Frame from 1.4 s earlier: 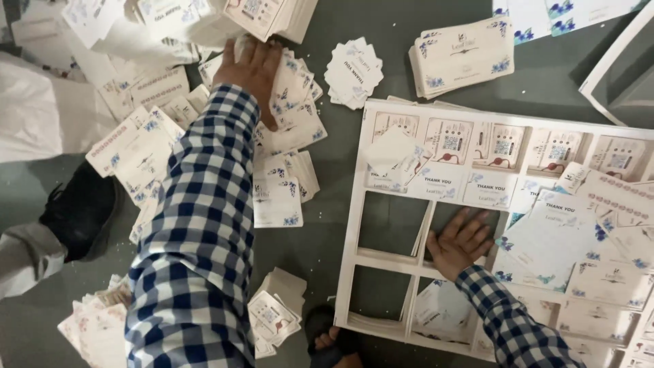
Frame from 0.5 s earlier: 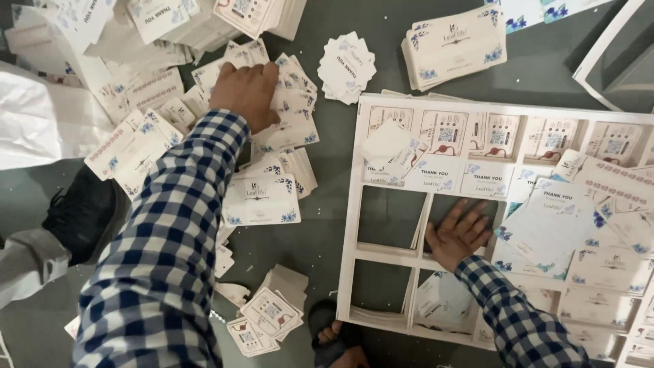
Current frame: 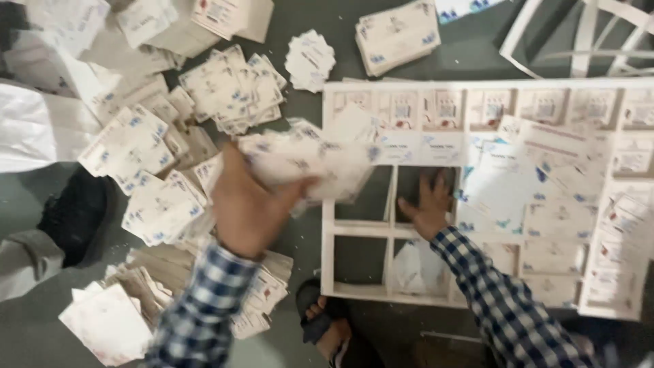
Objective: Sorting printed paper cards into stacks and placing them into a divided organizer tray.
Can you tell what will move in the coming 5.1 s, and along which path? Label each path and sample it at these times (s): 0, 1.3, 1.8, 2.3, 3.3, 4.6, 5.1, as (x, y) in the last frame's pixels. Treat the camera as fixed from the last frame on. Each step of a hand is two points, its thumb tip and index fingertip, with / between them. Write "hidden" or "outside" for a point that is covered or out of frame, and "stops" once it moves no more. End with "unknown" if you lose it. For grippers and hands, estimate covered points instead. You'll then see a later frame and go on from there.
bunch of cream cards with blue floral corners: (304, 164) (373, 216) (369, 205) (423, 31) (404, 40) stops
thick bunch of cream cards with blue floral corners: (233, 88) (233, 88) (233, 88) (233, 88) (219, 62) (206, 69) (322, 216)
left hand: (313, 180)/(254, 142) (369, 215)/(366, 201) (364, 212)/(361, 190) (400, 29)/(390, 4) (224, 105)/(192, 34) (213, 102)/(197, 73) (326, 234)/(316, 209)
right hand: (400, 202)/(426, 176) (385, 219)/(381, 201) (378, 206)/(378, 197) (414, 212)/(429, 180) (399, 214)/(420, 181) (397, 213)/(417, 179) (396, 238)/(407, 183)

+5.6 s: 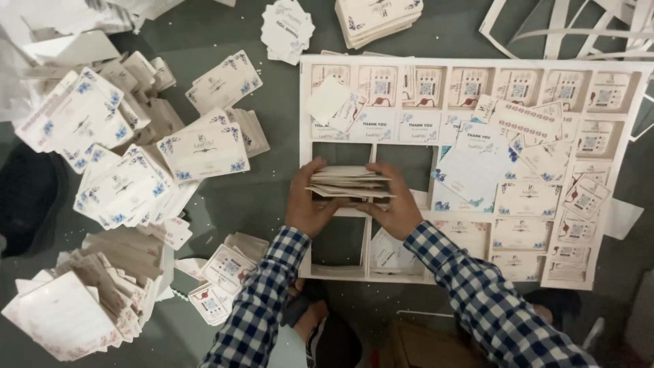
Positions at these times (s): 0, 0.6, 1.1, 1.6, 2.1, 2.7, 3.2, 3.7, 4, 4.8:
thick bunch of cream cards with blue floral corners: (349, 183) (345, 179) (345, 194) (364, 190) (376, 199) (383, 191) (372, 196) (382, 210) (366, 203) (348, 205)
left hand: (339, 198)/(317, 159) (335, 189)/(322, 169) (335, 208)/(322, 166) (355, 191)/(331, 163) (364, 214)/(334, 190) (380, 220)/(347, 208) (361, 208)/(356, 197) (362, 214)/(345, 189) (365, 216)/(352, 186) (341, 212)/(350, 192)
right hand: (360, 206)/(370, 166) (365, 186)/(368, 168) (357, 210)/(358, 172) (381, 185)/(379, 170) (404, 200)/(400, 201) (425, 200)/(426, 183) (403, 215)/(413, 198) (413, 213)/(413, 196) (400, 197)/(400, 174) (393, 225)/(395, 211)

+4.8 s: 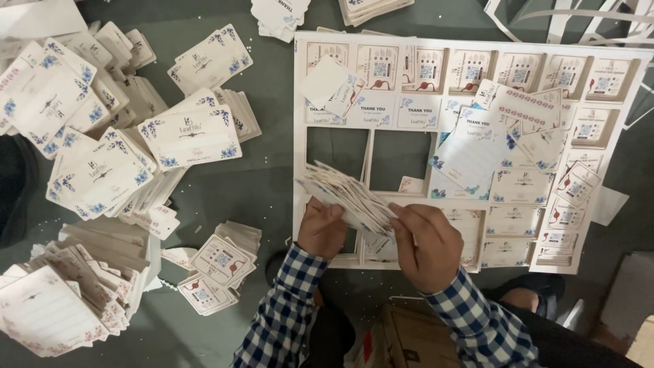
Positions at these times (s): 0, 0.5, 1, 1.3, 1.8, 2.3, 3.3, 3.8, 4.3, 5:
thick bunch of cream cards with blue floral corners: (347, 198) (363, 197) (350, 176) (348, 180) (336, 178) (340, 161) (337, 188) (337, 186) (331, 194) (359, 180)
left hand: (338, 204)/(347, 184) (336, 204)/(342, 171) (355, 209)/(348, 182) (338, 187)/(328, 170) (335, 193)/(299, 153) (336, 193)/(311, 155) (305, 198)/(313, 184) (314, 201)/(323, 190) (297, 205)/(301, 174) (301, 191)/(315, 173)
right hand: (394, 218)/(397, 204) (440, 231)/(447, 219) (431, 193)/(461, 157) (371, 190)/(372, 170) (357, 193)/(365, 141) (352, 197)/(367, 150) (356, 194)/(354, 173) (353, 196)/(357, 164) (355, 197)/(347, 182) (369, 190)/(368, 173)

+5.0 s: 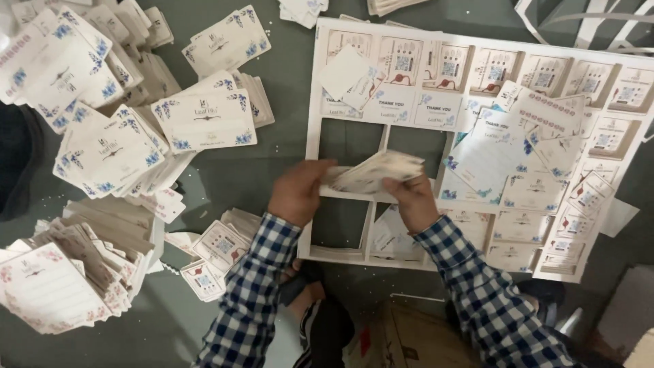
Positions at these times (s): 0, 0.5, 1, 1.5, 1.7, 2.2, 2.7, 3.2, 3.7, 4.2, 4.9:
thick bunch of cream cards with blue floral corners: (375, 174) (372, 175) (357, 186) outside outside outside outside outside hidden hidden hidden
thin stack of cream cards with blue floral corners: (226, 42) (226, 42) (226, 42) (226, 42) (226, 42) (226, 42) (229, 30) outside outside stops
left hand: (316, 181)/(331, 164) (350, 197)/(350, 164) (354, 187)/(340, 162) (403, 25)/outside outside (231, 39)/(214, 8) (230, 60)/outside outside (413, 16)/outside outside/(408, 324) (448, 307)/(439, 270)
right hand: (383, 185)/(384, 168) (379, 183)/(381, 160) (355, 191)/(360, 163) (401, 135)/(421, 105) (393, 156)/(421, 126) (380, 172)/(413, 147) (379, 172)/(411, 144) (381, 174)/(412, 148) (382, 167)/(412, 142) (385, 168)/(414, 137) (443, 254)/(444, 249)

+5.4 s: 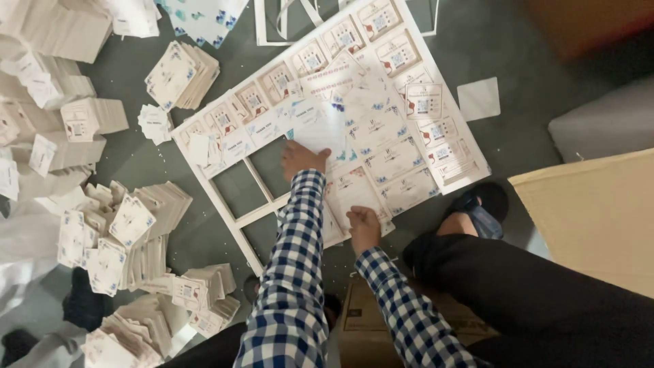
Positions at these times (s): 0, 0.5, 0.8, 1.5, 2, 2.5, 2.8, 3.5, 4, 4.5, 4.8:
bunch of square white cards with turquoise flowers: (319, 131) (283, 162) (298, 242) (238, 179) outside outside outside (170, 2) (162, 47) (310, 176) (333, 150)
left hand: (330, 148)/(288, 143) (275, 175)/(276, 177) (281, 241)/(277, 234) (225, 193)/(219, 186) outside outside/(157, 18) outside/(158, 8) outside (104, 53)/(41, 40) (277, 194)/(255, 172) (300, 166)/(282, 151)
right hand: (350, 214)/(353, 209) (347, 202)/(345, 200) (314, 223)/(318, 209) (301, 142)/(339, 108) (283, 132)/(319, 127) (287, 133)/(318, 146) (280, 129)/(304, 139) (282, 111)/(345, 101) (296, 110)/(316, 113) (326, 170)/(332, 157) (343, 171)/(343, 138)

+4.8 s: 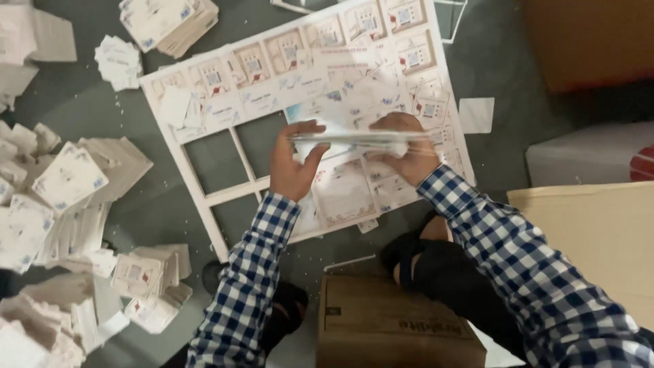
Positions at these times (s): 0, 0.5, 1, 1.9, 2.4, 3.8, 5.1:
bunch of square white cards with turquoise flowers: (358, 138) (346, 147) (341, 151) (354, 151) (324, 134) outside outside
left hand: (326, 149)/(306, 130) (329, 167)/(287, 122) (327, 165)/(307, 132) (325, 157)/(323, 141) (306, 156)/(289, 133) outside outside
right hand: (371, 161)/(376, 127) (365, 165)/(377, 119) (356, 156)/(371, 109) (363, 153)/(366, 145) (339, 137)/(344, 110) (302, 157)/(329, 106) (347, 167)/(348, 144)

